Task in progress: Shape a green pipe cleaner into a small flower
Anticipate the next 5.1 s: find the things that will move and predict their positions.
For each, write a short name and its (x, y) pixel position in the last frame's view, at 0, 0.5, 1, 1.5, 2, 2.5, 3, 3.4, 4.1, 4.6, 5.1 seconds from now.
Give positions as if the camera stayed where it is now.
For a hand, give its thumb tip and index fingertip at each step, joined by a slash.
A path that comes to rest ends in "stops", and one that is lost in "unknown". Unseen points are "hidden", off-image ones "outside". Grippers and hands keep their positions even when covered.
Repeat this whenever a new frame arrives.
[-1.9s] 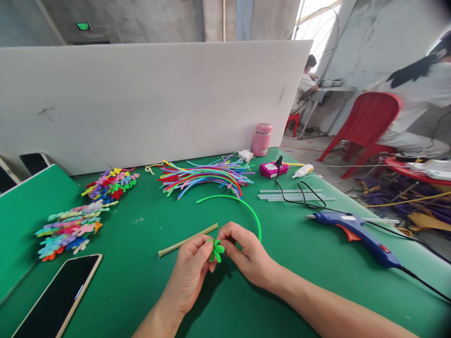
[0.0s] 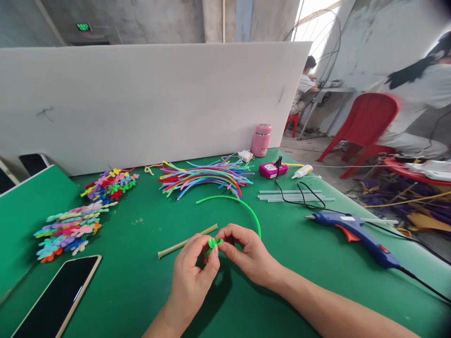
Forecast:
left hand: (217, 252)/(221, 250) (215, 249)/(218, 252) (213, 241)/(216, 248) (214, 239)/(215, 247) (213, 236)/(212, 242) (219, 242)/(219, 248) (221, 243)/(220, 246) (220, 244)/(219, 252) (222, 245)/(219, 255) stops
right hand: (218, 245)/(216, 246) (217, 244)/(217, 246) (221, 233)/(215, 240) (217, 242)/(223, 252) (219, 237)/(217, 230) (224, 241)/(219, 243) (223, 242)/(220, 245) (223, 245)/(220, 249) (224, 245)/(222, 251) (224, 246)/(222, 250) (225, 246)/(225, 254)

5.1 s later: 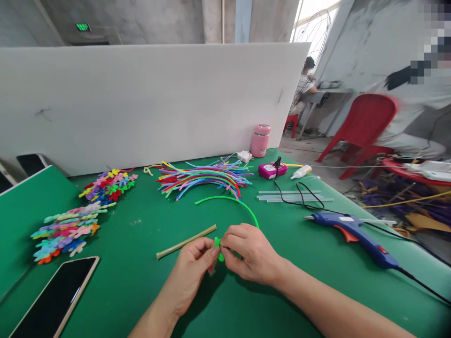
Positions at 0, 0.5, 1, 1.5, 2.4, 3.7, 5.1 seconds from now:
left hand: (221, 246)/(217, 257) (222, 248)/(218, 256) (221, 246)/(217, 259) (220, 256)/(223, 263) (217, 241)/(215, 251) (217, 242)/(218, 251) (216, 244)/(217, 246)
right hand: (224, 247)/(224, 255) (225, 248)/(224, 257) (224, 248)/(225, 259) (229, 254)/(233, 263) (224, 250)/(219, 247) (219, 237)/(224, 249) (220, 244)/(224, 253)

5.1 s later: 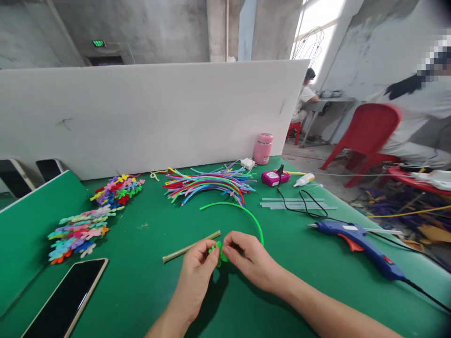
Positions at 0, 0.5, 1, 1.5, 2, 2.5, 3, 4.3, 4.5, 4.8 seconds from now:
green pipe cleaner flower: (219, 252) (220, 251) (219, 249) (218, 241) (220, 243) (220, 245) stops
left hand: (222, 248)/(222, 251) (222, 249)/(224, 251) (220, 246)/(220, 248) (220, 245)/(223, 240) (218, 250)/(222, 248) (221, 249)/(222, 248) (220, 249)/(223, 247) (219, 252)/(226, 253) (218, 251)/(225, 254) (218, 248)/(222, 257)
right hand: (225, 249)/(230, 258) (222, 245)/(231, 255) (221, 243)/(228, 255) (225, 238)/(228, 249) (225, 246)/(226, 245) (228, 248)/(227, 252) (227, 248)/(226, 251) (224, 242)/(228, 250) (224, 241)/(227, 242) (223, 246)/(226, 245)

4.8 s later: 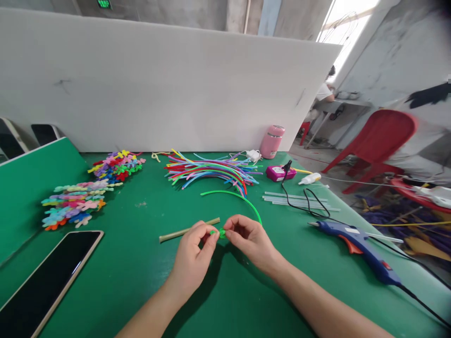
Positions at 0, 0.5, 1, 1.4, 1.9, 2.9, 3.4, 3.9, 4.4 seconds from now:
green pipe cleaner flower: (220, 234) (218, 240) (218, 233) (220, 237) (222, 244) (219, 232) (222, 236) (225, 239) (217, 228)
left hand: (218, 234)/(222, 243) (220, 227)/(216, 243) (226, 232)/(223, 239) (226, 237)/(221, 247) (228, 243)/(222, 258) (219, 238)/(222, 234) (222, 241)/(228, 241) (222, 246)/(231, 241) (221, 232)/(220, 231)
right hand: (224, 232)/(227, 232) (225, 239)/(220, 241) (228, 236)/(222, 239) (228, 239)/(226, 245) (225, 245)/(227, 245) (228, 232)/(225, 236) (231, 230)/(228, 238) (229, 234)/(229, 236) (225, 231)/(224, 232)

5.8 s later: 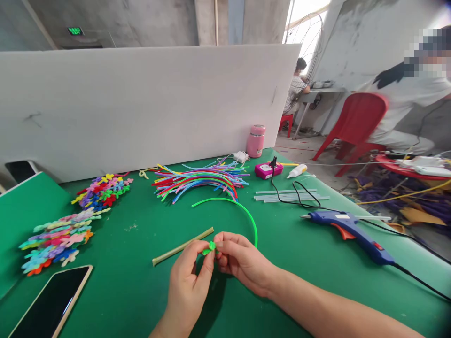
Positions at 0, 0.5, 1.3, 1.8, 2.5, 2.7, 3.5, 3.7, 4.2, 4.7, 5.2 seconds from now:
green pipe cleaner flower: (210, 248) (208, 242) (206, 246) (208, 247) (208, 245) (208, 247) (205, 243) (208, 239) (206, 242) (208, 246) (215, 255)
left hand: (211, 254)/(214, 250) (203, 244)/(212, 241) (210, 251)/(220, 247) (213, 256)/(220, 261) (212, 251)/(222, 257) (213, 253)/(217, 266) (210, 245)/(213, 256) (202, 242)/(209, 252) (206, 241)/(208, 250) (210, 243)/(212, 252) (216, 254)/(217, 267)
right hand: (215, 242)/(218, 248) (217, 246)/(218, 248) (214, 252)/(216, 250) (215, 253)/(218, 251) (214, 250)/(217, 250) (215, 251)/(217, 252) (218, 249)/(211, 248) (216, 241)/(216, 243) (214, 245)/(212, 238) (218, 243)/(212, 248) (218, 246)/(222, 256)

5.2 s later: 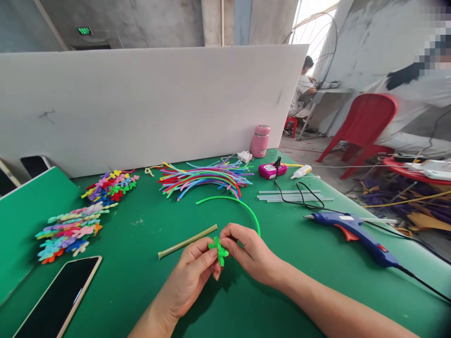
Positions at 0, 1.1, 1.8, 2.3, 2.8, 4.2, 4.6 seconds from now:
green pipe cleaner flower: (219, 250) (212, 237) (215, 243) (216, 243) (215, 248) stops
left hand: (221, 248)/(221, 260) (218, 244)/(221, 253) (219, 242)/(223, 247) (215, 251)/(222, 244) (211, 250)/(216, 258) (218, 244)/(214, 245) (219, 245)/(215, 251)
right hand: (223, 241)/(226, 251) (221, 240)/(217, 239) (222, 242)/(216, 248) (223, 245)/(223, 250) (220, 249)/(224, 255) (222, 241)/(221, 251) (221, 235)/(224, 248)

